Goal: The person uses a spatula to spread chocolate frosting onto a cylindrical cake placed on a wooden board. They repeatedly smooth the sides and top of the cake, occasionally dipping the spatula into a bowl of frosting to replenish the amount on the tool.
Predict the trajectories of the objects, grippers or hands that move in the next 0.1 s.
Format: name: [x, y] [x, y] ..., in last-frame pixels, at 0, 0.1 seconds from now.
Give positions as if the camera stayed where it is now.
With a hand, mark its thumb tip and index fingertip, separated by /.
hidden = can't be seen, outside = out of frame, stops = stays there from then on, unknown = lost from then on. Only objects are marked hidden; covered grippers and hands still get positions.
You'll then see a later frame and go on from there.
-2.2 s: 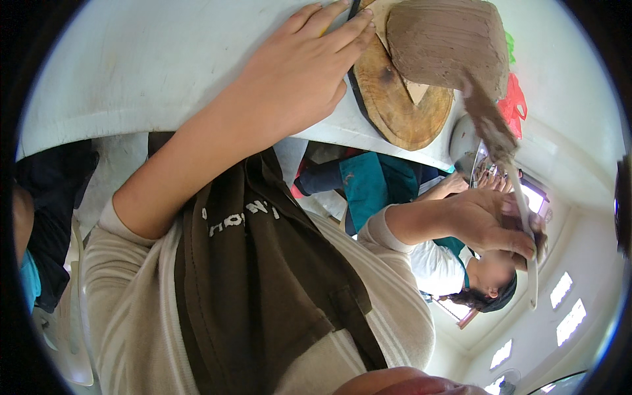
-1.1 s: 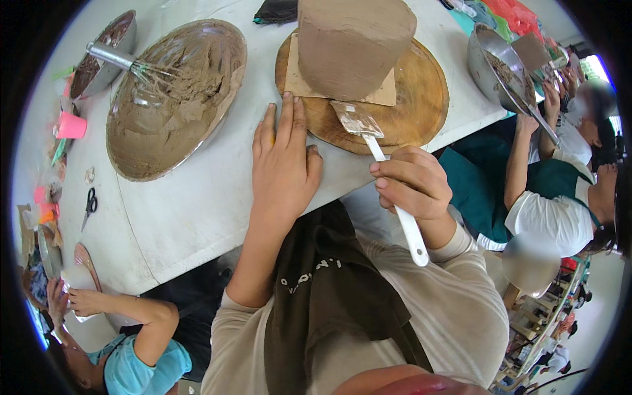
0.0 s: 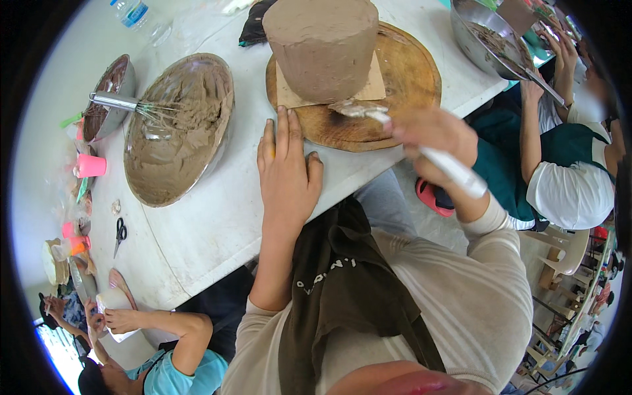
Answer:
white-handled spatula: [400, 129] [413, 106]
right hand: [396, 150]/[398, 131] [418, 124]/[417, 104]

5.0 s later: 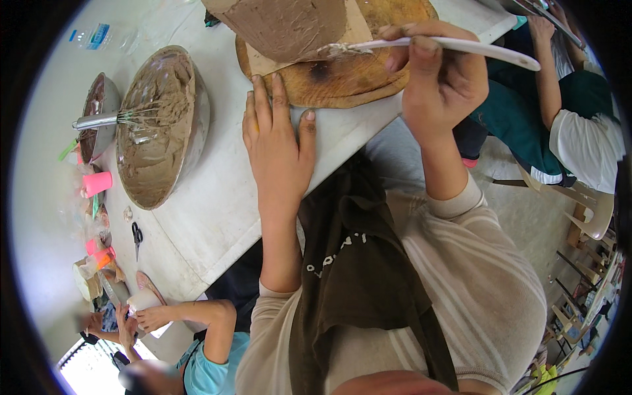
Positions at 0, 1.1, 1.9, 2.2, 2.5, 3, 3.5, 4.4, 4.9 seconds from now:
white-handled spatula: [405, 41] outside [369, 7] [350, 5] [365, 29] [517, 39] [489, 61] outside outside
right hand: [430, 43]/[420, 26] outside outside outside [381, 8]/outside [578, 62]/[565, 49] [527, 61]/[514, 54] outside outside

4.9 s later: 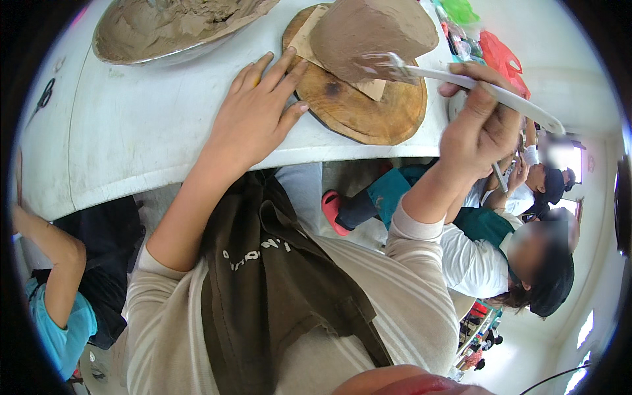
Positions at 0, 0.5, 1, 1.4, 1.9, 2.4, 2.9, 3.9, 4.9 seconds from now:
white-handled spatula: [446, 77] [449, 76] [450, 81] [439, 82] [455, 73] [457, 80] [448, 102] [425, 128] [494, 103]
right hand: [495, 86]/[483, 71] [490, 79]/[475, 63] [488, 82]/[475, 67] [484, 80]/[471, 62] [508, 75]/[498, 49] [523, 98]/[509, 73] [509, 137]/[500, 118] [473, 153]/[466, 143] [529, 135]/[530, 131]

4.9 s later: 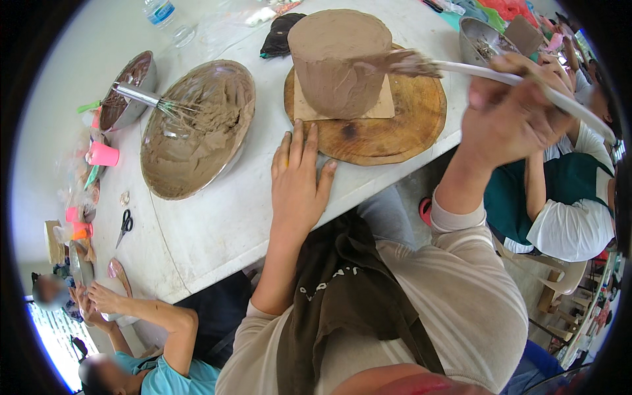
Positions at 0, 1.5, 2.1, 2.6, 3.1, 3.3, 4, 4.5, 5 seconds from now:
white-handled spatula: [469, 69] [413, 70] [458, 146] [455, 141] [453, 98] [435, 56] [437, 59] [422, 84] [408, 104]
right hand: [526, 79]/[529, 69] [423, 48]/[433, 36] [508, 134]/[496, 128] [508, 136]/[494, 129] [502, 87]/[492, 83] [472, 29]/[467, 27] [473, 34]/[468, 32] [448, 62]/[449, 61] [435, 83]/[440, 81]

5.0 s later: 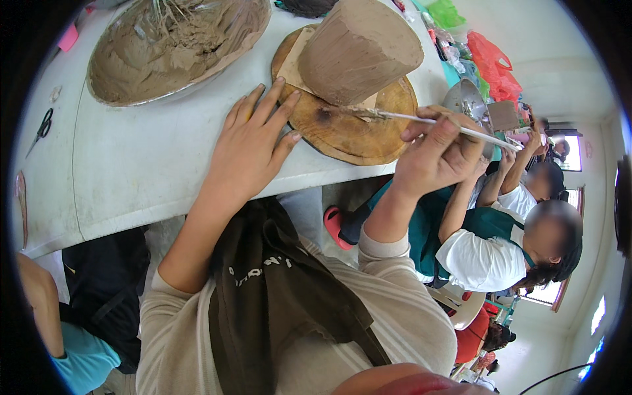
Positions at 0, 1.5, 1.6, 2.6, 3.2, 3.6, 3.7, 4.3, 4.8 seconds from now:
white-handled spatula: [417, 118] outside outside outside [180, 2] [167, 19] [169, 9] [374, 19] [441, 145]
right hand: [454, 117]/[452, 117] outside unknown

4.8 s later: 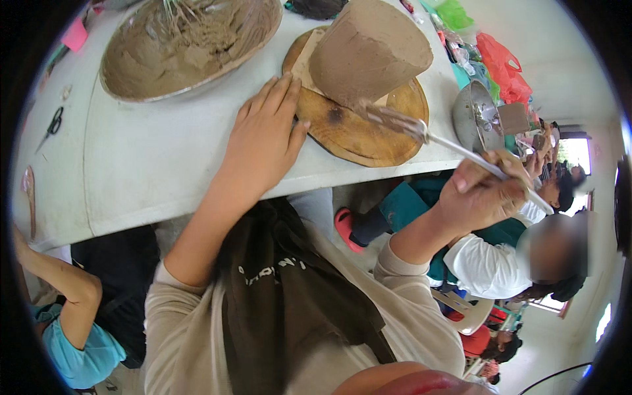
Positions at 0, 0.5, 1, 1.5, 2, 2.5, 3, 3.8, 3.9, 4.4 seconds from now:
white-handled spatula: [449, 145] [440, 102] [441, 110] [439, 110] [447, 101] [461, 99] [474, 101] [411, 94] [421, 76] [409, 67]
right hand: [526, 196]/[505, 160] [518, 127]/[496, 99] [518, 146]/[496, 114] [518, 150]/[496, 116] [524, 120]/[498, 97] [538, 127]/[516, 107] [553, 151]/[525, 112] [448, 95]/[433, 90] [454, 64]/[440, 61] [405, 33]/[418, 20]

